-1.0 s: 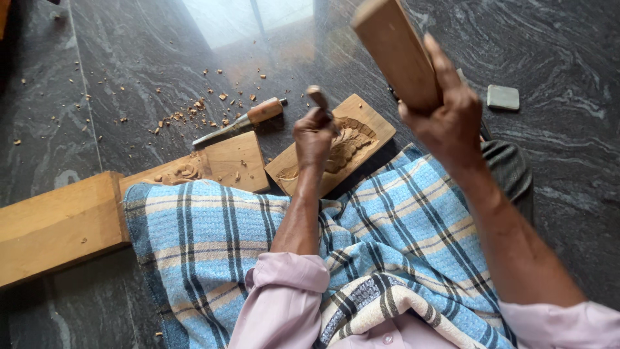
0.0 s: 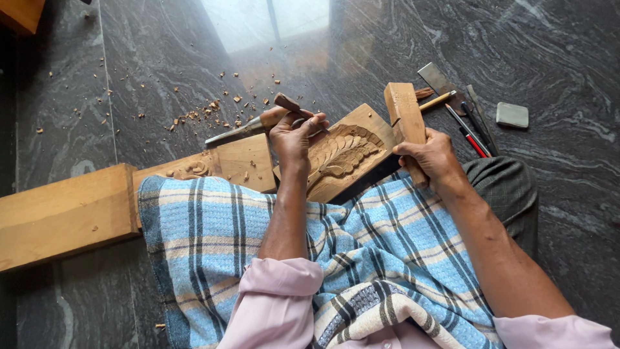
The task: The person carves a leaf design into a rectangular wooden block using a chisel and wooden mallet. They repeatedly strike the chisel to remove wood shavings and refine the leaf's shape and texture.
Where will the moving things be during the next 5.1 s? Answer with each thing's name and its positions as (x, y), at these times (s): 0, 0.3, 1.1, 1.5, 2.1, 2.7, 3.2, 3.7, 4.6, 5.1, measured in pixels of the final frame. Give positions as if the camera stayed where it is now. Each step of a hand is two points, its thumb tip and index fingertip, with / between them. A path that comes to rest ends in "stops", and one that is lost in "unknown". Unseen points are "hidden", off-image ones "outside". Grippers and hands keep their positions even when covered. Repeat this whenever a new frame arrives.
wooden mallet: (408, 131) (406, 131) (409, 129) (411, 130) (400, 108) (388, 125) (388, 117) (403, 111) (397, 107) (393, 110)
small carving chisel with brown wooden handle: (302, 112) (309, 113) (322, 127) (327, 128) (332, 142) (324, 136) (335, 137) (326, 130) (332, 130) (324, 128)
left hand: (316, 116)/(312, 111) (322, 117)/(321, 113) (335, 138)/(335, 138) (341, 136)/(340, 137) (336, 143)/(341, 145) (338, 140)/(337, 142) (339, 134)/(345, 143) (340, 137)/(341, 137) (344, 135)/(345, 134) (341, 136)/(340, 135)
right hand: (396, 146)/(402, 137) (395, 146)/(400, 136) (397, 146)/(403, 136) (399, 146)/(406, 136) (398, 152)/(443, 106) (400, 162)/(413, 110) (402, 152)/(431, 114) (407, 153)/(436, 99) (397, 145)/(444, 100) (408, 148)/(427, 99)

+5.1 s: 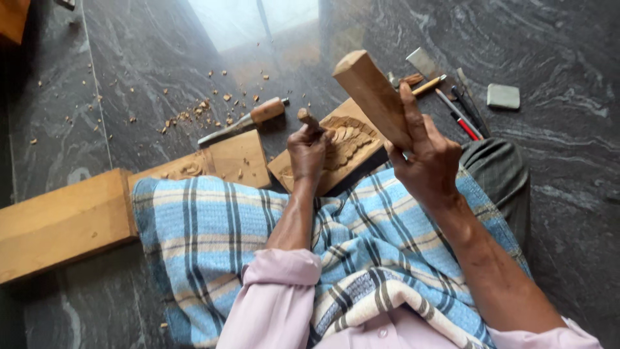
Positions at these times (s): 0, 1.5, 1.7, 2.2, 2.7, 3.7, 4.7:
wooden mallet: (377, 103) (381, 103) (380, 102) (382, 101) (387, 101) (390, 101) (370, 110)
small carving chisel with brown wooden handle: (314, 125) (322, 122) (325, 122) (321, 120) (324, 122) stops

